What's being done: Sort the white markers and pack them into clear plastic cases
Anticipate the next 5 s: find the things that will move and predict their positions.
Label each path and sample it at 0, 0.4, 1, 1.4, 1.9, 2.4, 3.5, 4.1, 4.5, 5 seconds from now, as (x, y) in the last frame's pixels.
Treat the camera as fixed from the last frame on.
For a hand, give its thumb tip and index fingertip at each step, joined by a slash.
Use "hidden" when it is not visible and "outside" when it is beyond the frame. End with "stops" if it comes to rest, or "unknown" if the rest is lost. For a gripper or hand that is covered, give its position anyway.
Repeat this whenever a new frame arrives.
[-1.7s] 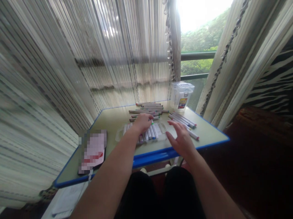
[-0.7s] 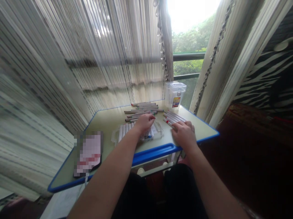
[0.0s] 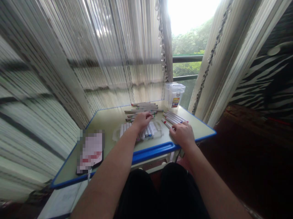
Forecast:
white marker with red band: (169, 126) (167, 125) (160, 123) (158, 124) (157, 124) (145, 110) (148, 127) (150, 126) stops
left hand: (151, 117)/(153, 118) (149, 116)/(150, 117) (156, 119)/(156, 120) (152, 114)/(153, 115) (151, 112)/(151, 115) (140, 103)/(141, 104) (144, 121)/(143, 124) (146, 121)/(148, 120) (145, 123)/(151, 121) (145, 123)/(151, 121)
right hand: (171, 128)/(172, 130) (170, 127)/(170, 128) (168, 128)/(166, 128) (163, 134)/(160, 128) (162, 135)/(159, 130) (152, 122)/(149, 118) (156, 135)/(151, 131) stops

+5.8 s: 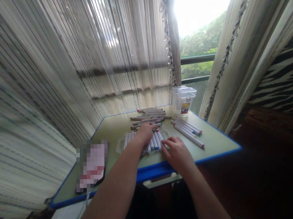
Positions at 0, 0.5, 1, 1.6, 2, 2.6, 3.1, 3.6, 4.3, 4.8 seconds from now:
white marker with coral ends: (189, 136) (189, 136) (189, 136) (186, 133) (182, 135) (169, 128) stops
left hand: (151, 131)/(158, 129) (154, 131)/(157, 131) (153, 131)/(157, 131) (150, 127)/(152, 125) (144, 126)/(145, 126) (136, 127)/(137, 126) (133, 131)/(135, 131) (135, 129)/(139, 128) (139, 129)/(140, 129) (139, 127)/(139, 127)
right hand: (163, 145)/(160, 144) (162, 145)/(160, 146) (163, 144)/(161, 144) (194, 140)/(195, 135) (187, 141)/(186, 138) (168, 125)/(165, 125) (171, 139)/(166, 138) (172, 133)/(170, 136) stops

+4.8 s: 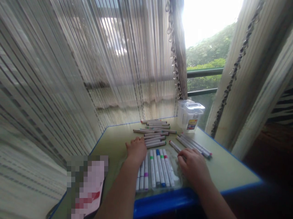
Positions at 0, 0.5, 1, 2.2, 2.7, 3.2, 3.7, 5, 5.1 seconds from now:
white marker with coral ends: (177, 149) (177, 149) (177, 148) hidden hidden (182, 155) stops
left hand: (143, 142)/(143, 141) (141, 142)/(144, 141) (146, 141)/(145, 138) (144, 136)/(144, 134) (145, 137)/(146, 136) (145, 138)/(146, 137) stops
right hand: (180, 155)/(178, 159) (180, 155)/(178, 156) (177, 150)/(175, 149) (162, 125)/(160, 127) unknown

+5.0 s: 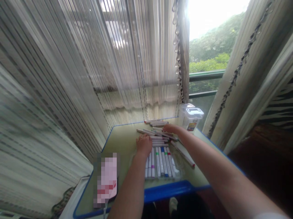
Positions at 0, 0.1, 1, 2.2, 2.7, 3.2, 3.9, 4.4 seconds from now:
white marker with pale gray band: hidden (159, 125) (177, 144) (174, 148) (174, 149) (174, 150) (174, 156) (175, 158)
left hand: (151, 138)/(151, 139) (150, 138)/(151, 139) (177, 150)/(176, 140) (178, 146)/(174, 140) (178, 146)/(175, 140) (175, 147)/(175, 142) (171, 150)/(173, 149) (171, 152)/(174, 153)
right hand: (159, 128)/(160, 126) (160, 125)/(161, 124) (188, 163)/(182, 155) (178, 169)/(178, 157) (179, 166)/(178, 159) (178, 166)/(177, 159) (177, 164)/(175, 162) (177, 163)/(175, 161)

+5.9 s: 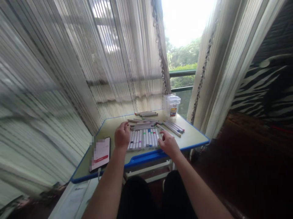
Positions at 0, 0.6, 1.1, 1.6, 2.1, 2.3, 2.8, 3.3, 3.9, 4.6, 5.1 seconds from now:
white marker with red band: (155, 137) (155, 137) (155, 137) (149, 149) (146, 153) stops
white marker with pale gray band: (157, 137) (157, 137) (157, 137) (153, 147) (149, 152) (149, 155) (149, 157) hidden hidden (147, 157) (147, 157)
clear hinged plastic marker case: (143, 139) (141, 142) (141, 143) (139, 145) (137, 148) (137, 148) (138, 148) (138, 144) (139, 142) (141, 145) (142, 145)
left hand: (126, 126)/(129, 123) (126, 143)/(121, 137) (132, 141)/(133, 140) (129, 138)/(122, 135) (119, 137)/(114, 137) (117, 138)/(113, 137) (127, 141)/(124, 136) (126, 138)/(124, 133) (130, 141)/(129, 137) (130, 141)/(129, 137) (130, 145)/(129, 141)
right hand: (160, 139)/(159, 133) (162, 147)/(156, 145) (161, 147)/(155, 146) (155, 156)/(150, 154) (147, 165)/(143, 165) (146, 168)/(143, 169) (146, 168)/(142, 170) (145, 166)/(140, 166) (145, 157)/(144, 153) (145, 133)/(144, 131) (147, 135)/(148, 133)

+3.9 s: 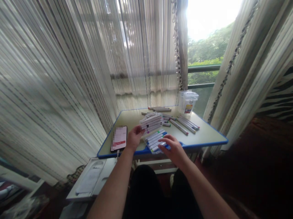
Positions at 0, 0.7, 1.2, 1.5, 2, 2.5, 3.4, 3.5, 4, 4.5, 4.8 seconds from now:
clear hinged plastic marker case: (154, 131) (154, 135) (156, 134) (157, 136) (158, 138) (156, 134) (152, 134) stops
white marker with pale band: hidden hidden hidden hidden hidden (155, 137) (153, 140) (153, 140) (154, 141) (151, 125) (149, 126)
left hand: (146, 129)/(144, 126) (146, 130)/(144, 126) (145, 133)/(144, 130) (145, 135)/(144, 131) (146, 137)/(147, 133) (145, 132)/(145, 129) (142, 128)/(139, 121) (142, 128)/(142, 123) (141, 128)/(142, 124) (141, 129)/(141, 126) (141, 130)/(141, 129)
right hand: (159, 144)/(158, 141) (159, 124)/(158, 123) (161, 126)/(162, 124) (161, 127)/(162, 126) (164, 129)/(162, 125) (163, 127)/(161, 123) (163, 133)/(159, 134) (162, 133)/(159, 134) (161, 133)/(158, 134) (158, 119)/(158, 122) (157, 121)/(157, 120)

